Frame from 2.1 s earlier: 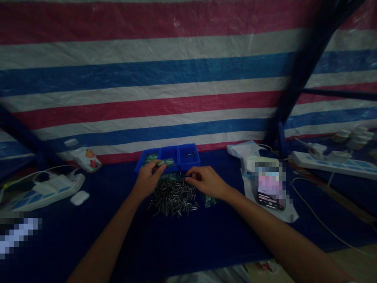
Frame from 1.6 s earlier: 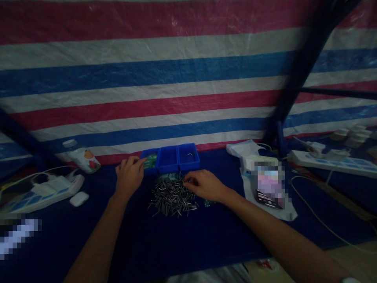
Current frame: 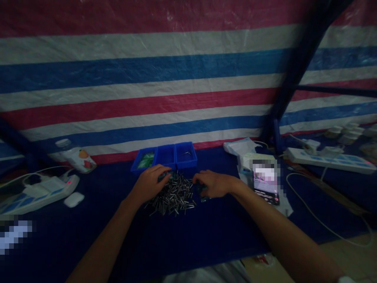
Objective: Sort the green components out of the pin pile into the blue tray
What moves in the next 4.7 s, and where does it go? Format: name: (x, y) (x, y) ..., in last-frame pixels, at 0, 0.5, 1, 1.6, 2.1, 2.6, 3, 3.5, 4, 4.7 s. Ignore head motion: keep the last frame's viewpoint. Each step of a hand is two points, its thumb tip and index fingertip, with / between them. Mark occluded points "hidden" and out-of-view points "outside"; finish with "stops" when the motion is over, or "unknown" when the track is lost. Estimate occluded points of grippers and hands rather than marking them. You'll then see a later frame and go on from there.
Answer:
small green circuit board: (204, 197) (203, 192) (204, 196) (182, 178) (178, 174) (178, 174) (150, 158) hidden hidden hidden
left hand: (170, 174)/(172, 170) (169, 173)/(172, 171) (171, 175)/(174, 172) (180, 179)/(178, 183) (177, 176)/(175, 180) (178, 176)/(176, 182) (148, 159)/(150, 154) (148, 165)/(145, 161) (149, 164)/(147, 159) (149, 164)/(148, 160)
right hand: (203, 196)/(194, 185) (203, 194)/(197, 188) (199, 189)/(192, 189) (185, 173)/(182, 171) (182, 178)/(183, 179) (182, 178)/(183, 181) (185, 177)/(184, 174) (269, 196)/(279, 184) (274, 202)/(285, 186) (262, 198)/(274, 177)

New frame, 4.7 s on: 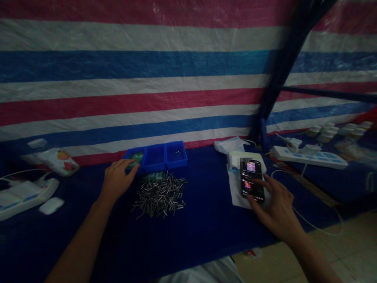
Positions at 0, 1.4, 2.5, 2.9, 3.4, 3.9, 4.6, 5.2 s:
left hand: (137, 164)/(136, 161) (162, 179)/(165, 179) (174, 204)/(174, 201) (175, 198)/(174, 200) (172, 181)/(171, 185) (165, 176)/(164, 181) (161, 177)/(165, 174) (157, 174)/(158, 184)
right hand: (249, 195)/(260, 174) (248, 194)/(263, 171) (248, 190)/(264, 169) (257, 196)/(268, 176) (182, 192)/(177, 187) (170, 182)/(165, 179) (170, 168)/(170, 168) (168, 172)/(167, 171)

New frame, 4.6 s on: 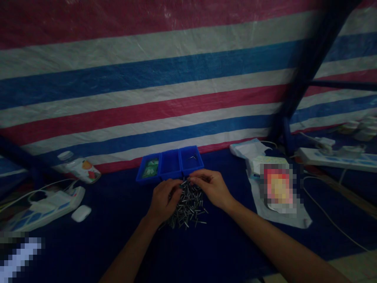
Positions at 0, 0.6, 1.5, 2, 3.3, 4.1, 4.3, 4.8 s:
left hand: (180, 188)/(183, 183) (176, 184)/(177, 194) (177, 183)/(177, 195) (182, 185)/(182, 194) (178, 185)/(180, 190) stops
right hand: (189, 178)/(188, 177) (187, 183)/(186, 181) (187, 183)/(187, 186) (191, 176)/(196, 187) (188, 183)/(191, 191) (188, 182)/(189, 187) (188, 182)/(189, 186) (187, 186)/(188, 190)

